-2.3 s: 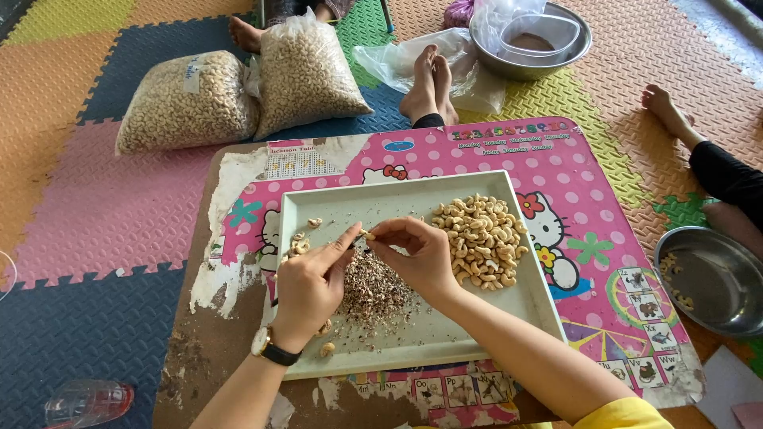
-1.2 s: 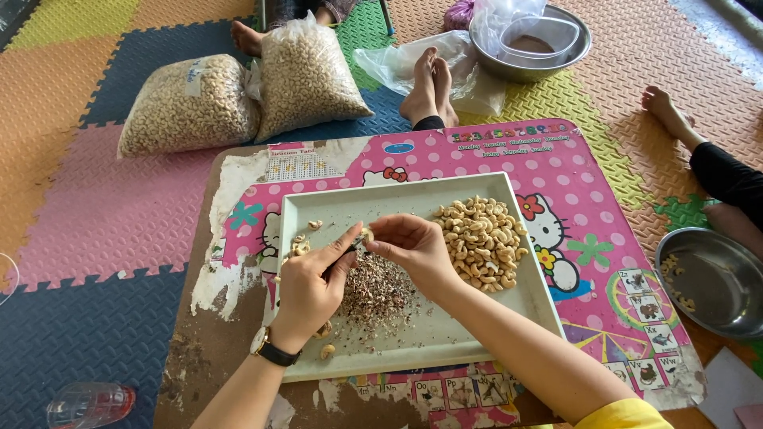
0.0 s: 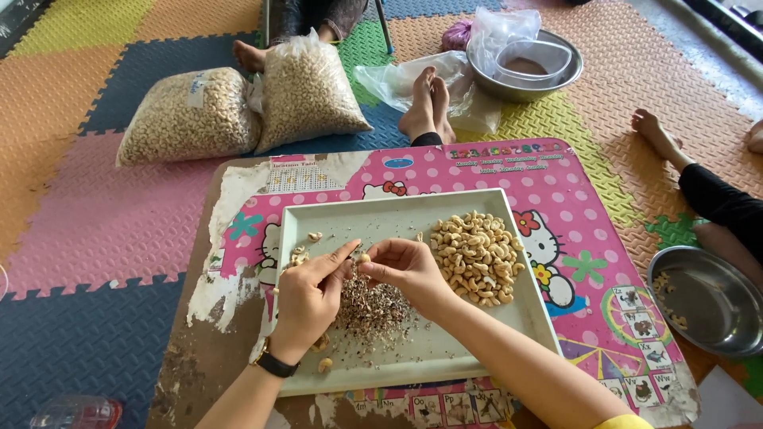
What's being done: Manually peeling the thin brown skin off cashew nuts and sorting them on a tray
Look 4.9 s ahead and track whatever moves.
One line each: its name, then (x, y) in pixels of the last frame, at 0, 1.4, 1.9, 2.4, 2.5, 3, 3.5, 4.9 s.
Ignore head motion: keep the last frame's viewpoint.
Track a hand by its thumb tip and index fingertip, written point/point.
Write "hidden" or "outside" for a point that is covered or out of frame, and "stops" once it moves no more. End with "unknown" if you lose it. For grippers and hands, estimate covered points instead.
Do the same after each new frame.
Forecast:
small black-handled peeling knife: (337, 271) (258, 241) (295, 252) (283, 259) (284, 260) (300, 260) (322, 275) (344, 280)
cashew nut: hidden hidden hidden hidden (300, 260) (331, 257) (357, 260) (370, 252)
left hand: (340, 271)/(356, 239) (276, 235)/(273, 234) (305, 252)/(308, 238) (289, 267)/(292, 267) (293, 268)/(292, 267) (335, 266)/(325, 262) (354, 271)/(353, 267) (352, 277)/(365, 243)

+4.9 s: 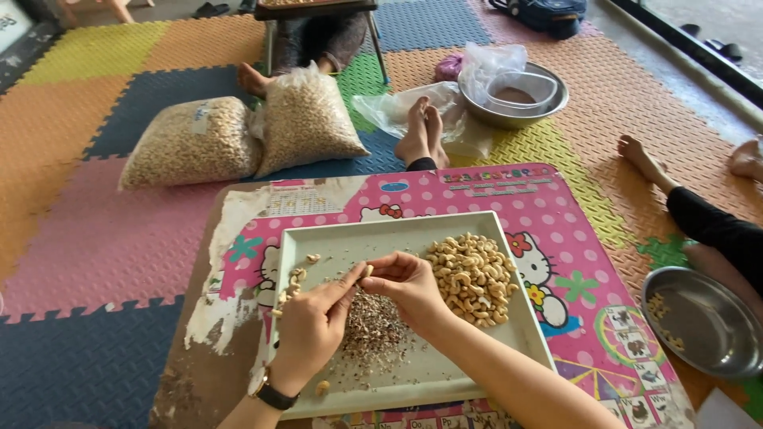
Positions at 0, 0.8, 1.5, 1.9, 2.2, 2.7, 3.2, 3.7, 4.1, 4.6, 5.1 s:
small black-handled peeling knife: (342, 298) (334, 302) (330, 302) (335, 302) (337, 302) (329, 303) (330, 303) (324, 303) stops
left hand: (350, 295)/(363, 261) (350, 298)/(366, 266) (342, 296)/(362, 266) (347, 296)/(366, 265) (342, 298)/(364, 264) (342, 295)/(363, 263) (335, 294)/(363, 263) stops

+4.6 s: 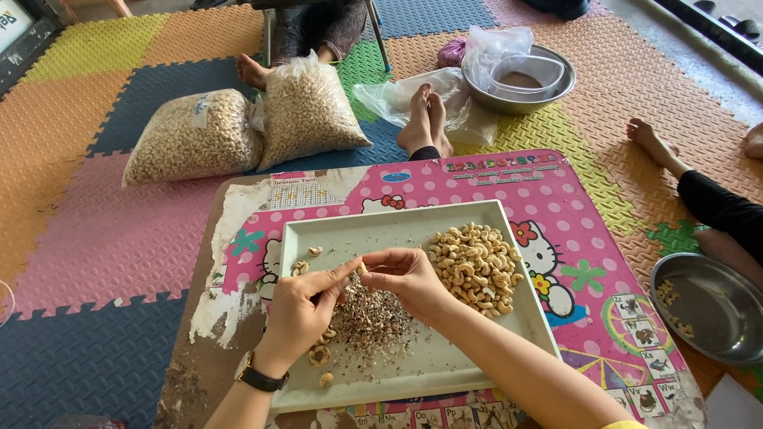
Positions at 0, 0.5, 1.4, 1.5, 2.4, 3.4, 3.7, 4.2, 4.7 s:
right hand: (369, 281)/(364, 261) (368, 279)/(362, 265) (369, 275)/(360, 260) (370, 275)/(362, 261) (367, 278)/(360, 264) (367, 282)/(359, 265) (366, 281)/(359, 265) (368, 274)/(360, 262) (374, 265)/(363, 262)

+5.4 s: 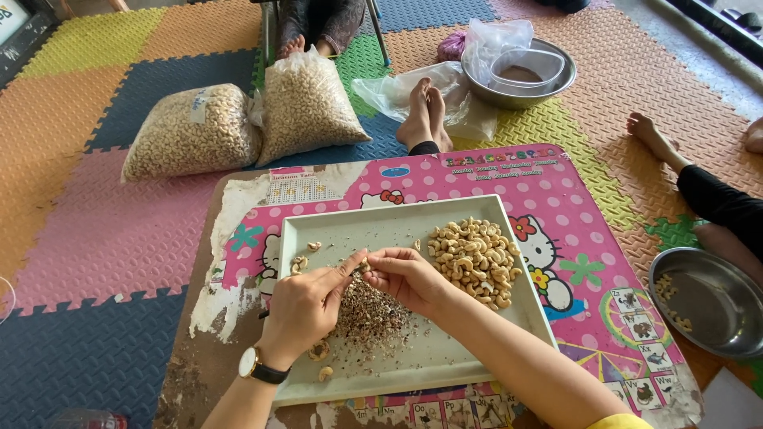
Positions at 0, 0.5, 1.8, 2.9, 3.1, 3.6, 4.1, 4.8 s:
left hand: (342, 280)/(364, 246) (340, 272)/(362, 245) (336, 277)/(364, 250) (354, 274)/(371, 253) stops

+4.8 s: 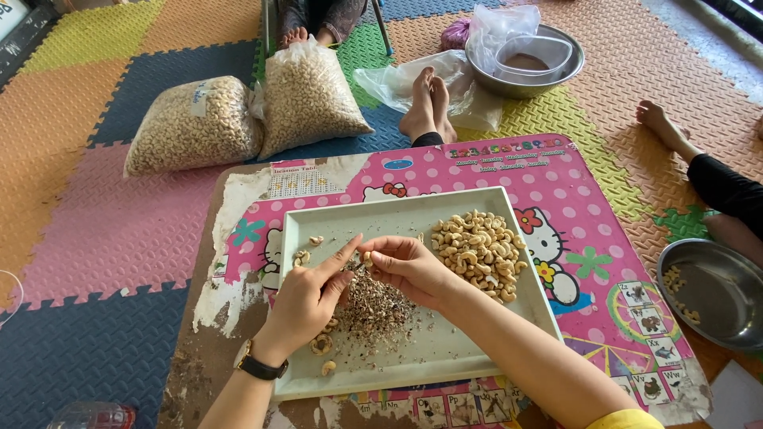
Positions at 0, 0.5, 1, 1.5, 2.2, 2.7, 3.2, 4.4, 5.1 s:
small black-handled peeling knife: (334, 279) (338, 282) (338, 282) (335, 281) (337, 275) (322, 277) (311, 278) (317, 278) (319, 277)
cashew nut: (367, 256) (368, 259) (367, 259) (367, 256) (366, 252) (373, 234) (371, 241) hidden hidden
left hand: (351, 272)/(364, 235) (358, 274)/(370, 247) (355, 272)/(369, 249) (350, 267)/(368, 242) (347, 268)/(357, 246) (342, 264)/(355, 237) (333, 269)/(340, 232) (340, 269)/(351, 237) (339, 274)/(348, 240)
right hand: (375, 254)/(365, 248) (374, 253)/(366, 252) (374, 253)/(366, 252) (375, 252)/(367, 250) (372, 251)/(369, 245) (383, 236)/(373, 223) (378, 246)/(372, 233) (424, 381)/(409, 379) (430, 408)/(408, 391)

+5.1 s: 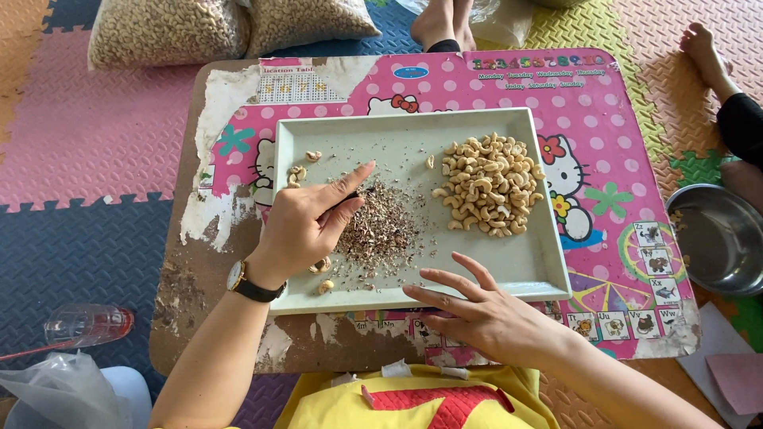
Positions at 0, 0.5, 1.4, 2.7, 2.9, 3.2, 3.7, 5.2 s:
small black-handled peeling knife: (337, 206) (338, 209) (295, 190) (307, 171) (313, 171) (332, 195) (348, 196) (356, 209)
cashew nut with brown skin patches: (314, 156) (314, 156) (314, 156) (321, 160) (348, 153) (369, 176) (381, 192) (392, 183)
left hand: (358, 205)/(371, 166) (361, 208)/(374, 170) (315, 191)/(320, 184) (327, 172)/(323, 171) (349, 165)/(348, 168) (367, 191)/(362, 190) (375, 200)/(368, 170) (358, 208)/(389, 172)
right hand: (443, 341)/(421, 324) (425, 338)/(419, 328) (402, 230)/(408, 227) (447, 172)/(438, 167) (404, 173)/(396, 149) (384, 193)/(371, 174) (396, 200)/(385, 191) (397, 196)/(386, 182)

